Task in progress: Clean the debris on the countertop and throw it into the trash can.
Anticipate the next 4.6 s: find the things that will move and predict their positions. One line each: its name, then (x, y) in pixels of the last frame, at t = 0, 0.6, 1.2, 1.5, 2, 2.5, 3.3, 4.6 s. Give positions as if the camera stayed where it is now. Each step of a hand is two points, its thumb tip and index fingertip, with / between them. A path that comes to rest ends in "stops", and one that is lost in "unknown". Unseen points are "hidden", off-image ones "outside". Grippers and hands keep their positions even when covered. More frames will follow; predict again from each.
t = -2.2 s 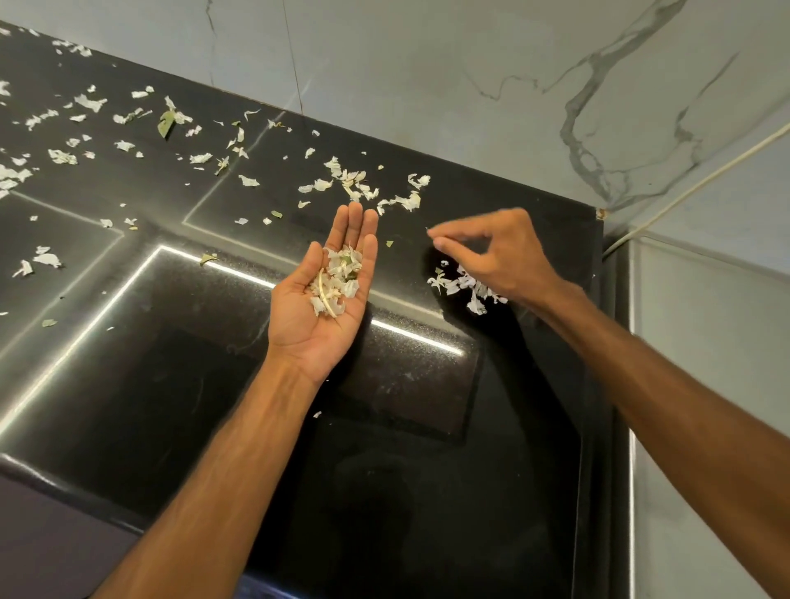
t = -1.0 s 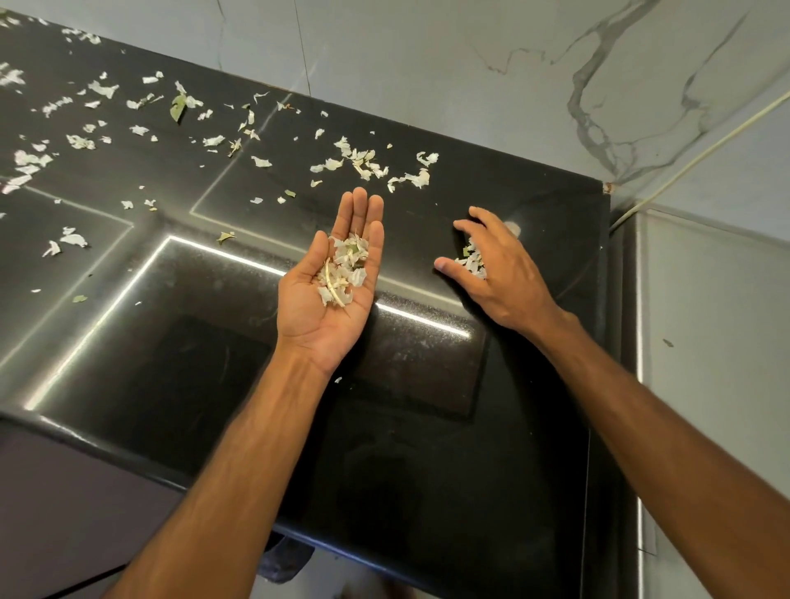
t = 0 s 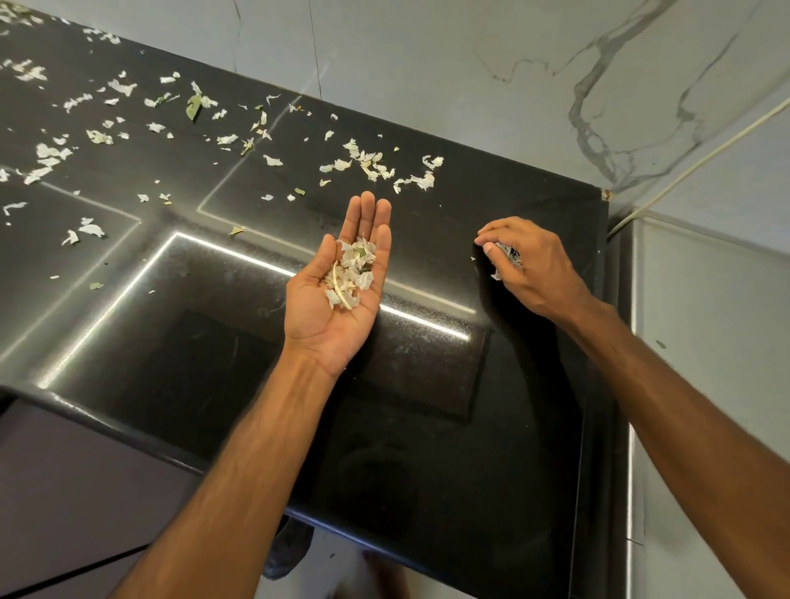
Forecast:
handful of white vegetable scraps: (351, 272) (348, 274) (348, 292) (370, 306) (394, 326) (388, 322) (367, 311) (344, 309)
small pile of white scraps: (506, 256) (508, 257) (510, 258) (511, 258) (431, 287) hidden hidden hidden
left hand: (348, 250)/(375, 228) (348, 249)/(377, 227) (349, 261)/(379, 237) (371, 273)/(401, 250) (388, 290)/(423, 265) (382, 282)/(405, 256) (365, 282)/(384, 253) (345, 280)/(366, 250)
right hand: (490, 244)/(479, 240) (516, 291)/(488, 256) (521, 286)/(500, 294) (513, 261)/(513, 239) (441, 287)/(440, 265) (419, 309)/(403, 266) (450, 280)/(450, 254) (483, 290)/(471, 290)

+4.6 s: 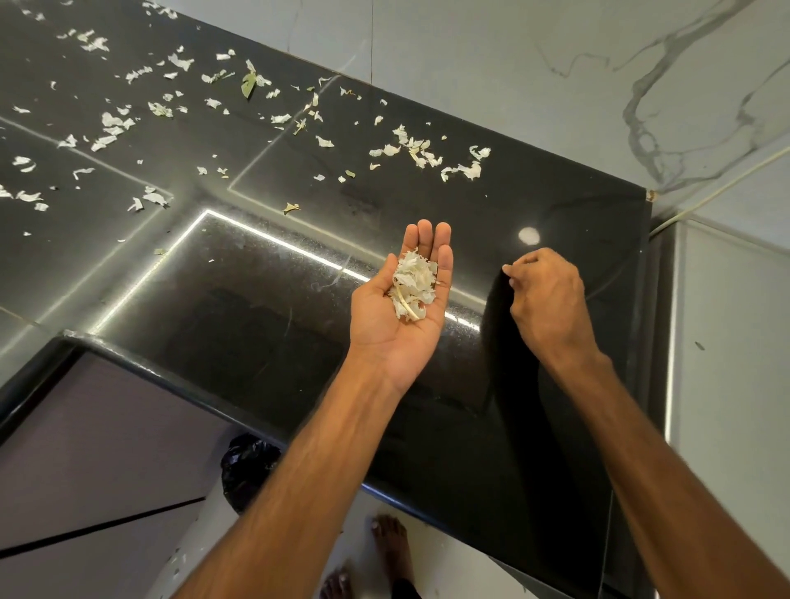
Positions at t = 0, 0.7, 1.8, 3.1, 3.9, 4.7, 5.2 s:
handful of white vegetable scraps: (412, 285) (338, 332) (259, 488) hidden (279, 468) stops
left hand: (402, 261)/(425, 232) (310, 321)/(327, 290) (213, 494)/(227, 474) (202, 505)/(209, 496) (167, 413)/(176, 431) (295, 321)/(237, 255) (311, 323)/(272, 259)
right hand: (527, 280)/(514, 280) (429, 368)/(413, 359) (232, 504)/(222, 491) (230, 503)/(213, 497) (248, 440)/(183, 412) (410, 315)/(438, 273) (376, 342)/(464, 321)

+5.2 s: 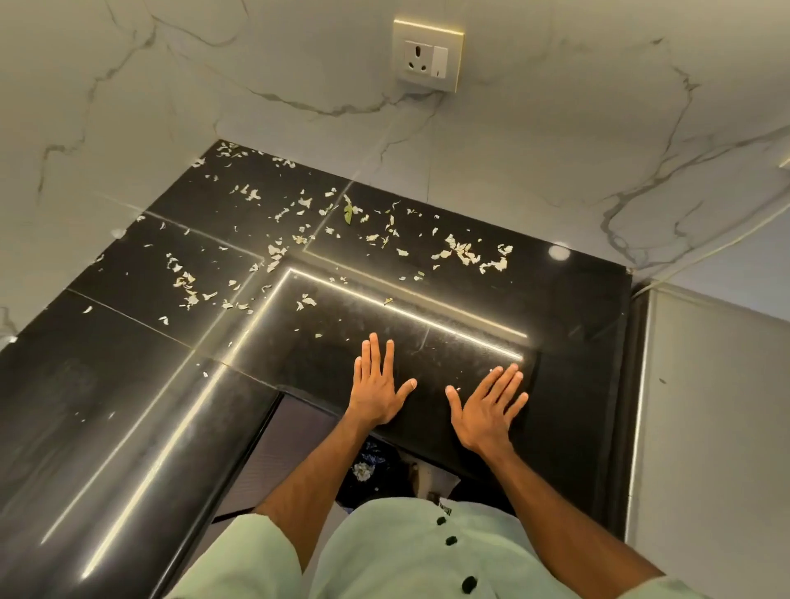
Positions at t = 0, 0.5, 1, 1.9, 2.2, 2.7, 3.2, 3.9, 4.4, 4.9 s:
cluster of white vegetable scraps: (472, 254) (472, 254) (472, 254) (472, 254) (472, 254) (472, 254) (472, 254) (472, 254) (455, 251) (441, 260)
left hand: (413, 378)/(386, 339) (376, 361)/(373, 334) (341, 316)/(288, 301) (370, 304)/(345, 282) (339, 320)/(300, 315) (439, 294)/(419, 275) (348, 334)/(350, 310) (406, 310)/(388, 289) (407, 298)/(387, 283) (406, 298)/(389, 283)
right hand: (451, 387)/(502, 372) (388, 339)/(425, 316) (409, 335)/(425, 305) (443, 332)/(455, 304) (429, 321)/(439, 296) (456, 336)/(462, 314) (384, 384)/(375, 350) (478, 287)/(506, 257) (447, 279)/(465, 254) (440, 266)/(447, 243)

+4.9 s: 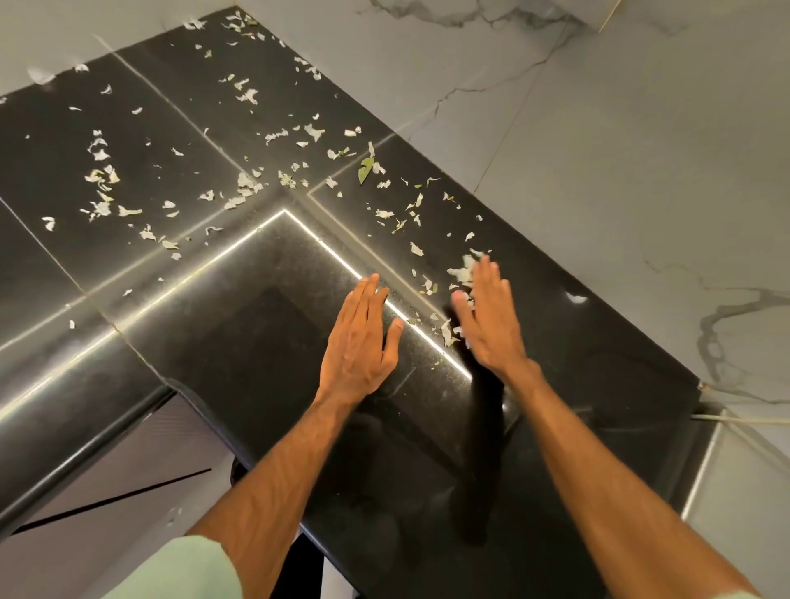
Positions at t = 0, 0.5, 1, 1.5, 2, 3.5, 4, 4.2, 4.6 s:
cluster of white vegetable scraps: (464, 282) (447, 325) (447, 325) (437, 324) (464, 337) (458, 359) (443, 332) (449, 339) (449, 354)
left hand: (396, 319)/(382, 289) (394, 318)/(380, 288) (391, 316)/(373, 286) (389, 316)/(374, 288) (390, 316)/(377, 295) (400, 326)/(382, 304) stops
right hand: (460, 291)/(480, 261) (451, 261)/(458, 236) (416, 255)/(416, 241) (421, 311)/(422, 308) (477, 303)/(475, 292) (457, 369)/(502, 351) (432, 330)/(446, 316) (446, 336)/(442, 337) (451, 361)/(443, 340)

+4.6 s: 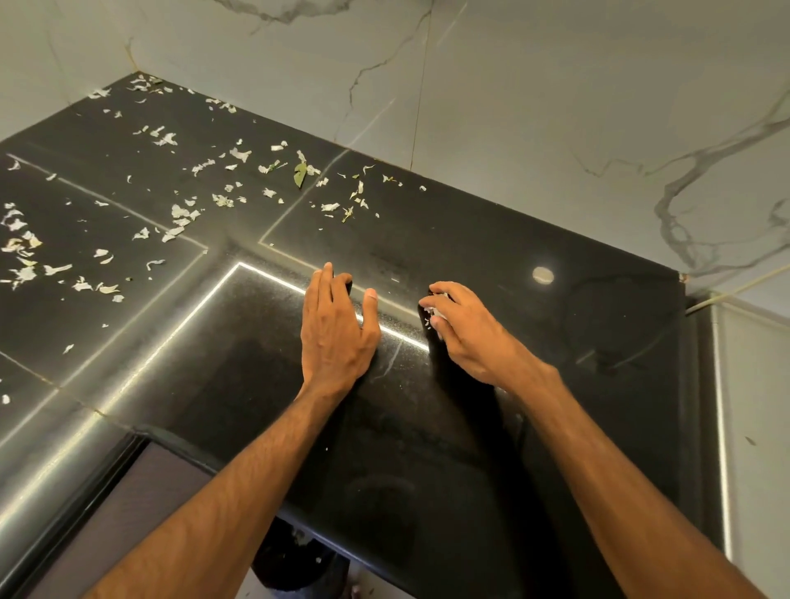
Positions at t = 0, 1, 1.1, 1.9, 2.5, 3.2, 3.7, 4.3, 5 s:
cluster of white vegetable scraps: (433, 314) (455, 310) (441, 310) (403, 327) (395, 332) (357, 316) (336, 319) (344, 325) (324, 333)
left hand: (370, 296)/(353, 288) (379, 291)/(398, 285) (389, 291)/(419, 289) (399, 305)/(414, 287) (387, 311)/(401, 292) (352, 298)/(363, 277) (333, 300)/(342, 281) (339, 305)/(350, 285) (320, 315)/(339, 288)
right hand: (437, 319)/(423, 303) (452, 306)/(453, 296) (438, 309)/(440, 296) (426, 316)/(429, 301) (416, 326)/(421, 313) (428, 343)/(479, 315) (455, 317)/(431, 286) (440, 340)/(426, 344) (384, 331)/(381, 323)

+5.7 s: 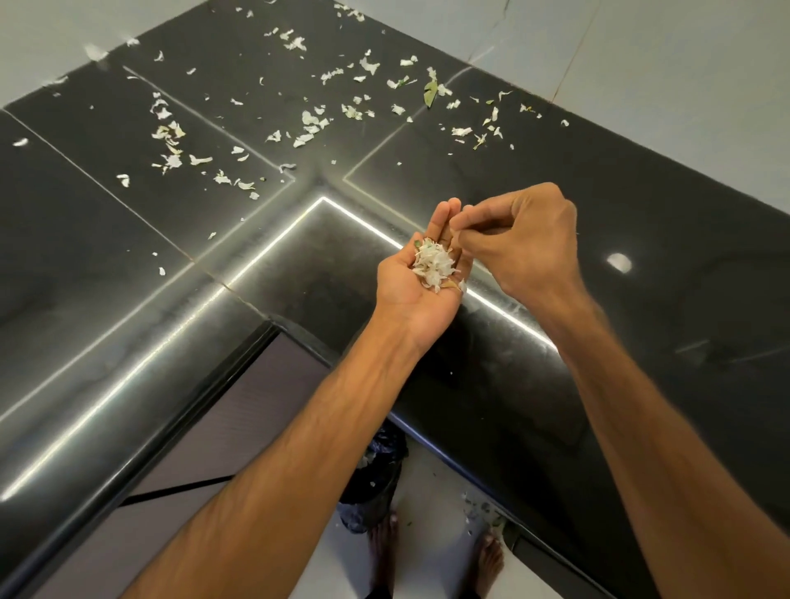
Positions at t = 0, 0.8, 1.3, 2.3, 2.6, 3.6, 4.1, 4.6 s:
cluster of white vegetable scraps: (433, 263) (413, 240) (410, 246) (395, 243) (368, 288) (324, 514) (354, 488) (354, 488)
left hand: (427, 243)/(455, 214) (407, 224)/(432, 195) (402, 225)/(427, 197) (389, 226)/(410, 196) (362, 268)/(382, 240) (314, 499)/(328, 486) (330, 460)/(338, 460) (306, 471)/(341, 458)
right hand: (466, 232)/(455, 216) (456, 260)/(450, 254) (435, 252)/(441, 253) (420, 197)/(422, 203) (436, 241)/(431, 240) (383, 506)/(370, 502) (388, 478)/(375, 474) (376, 475)/(359, 469)

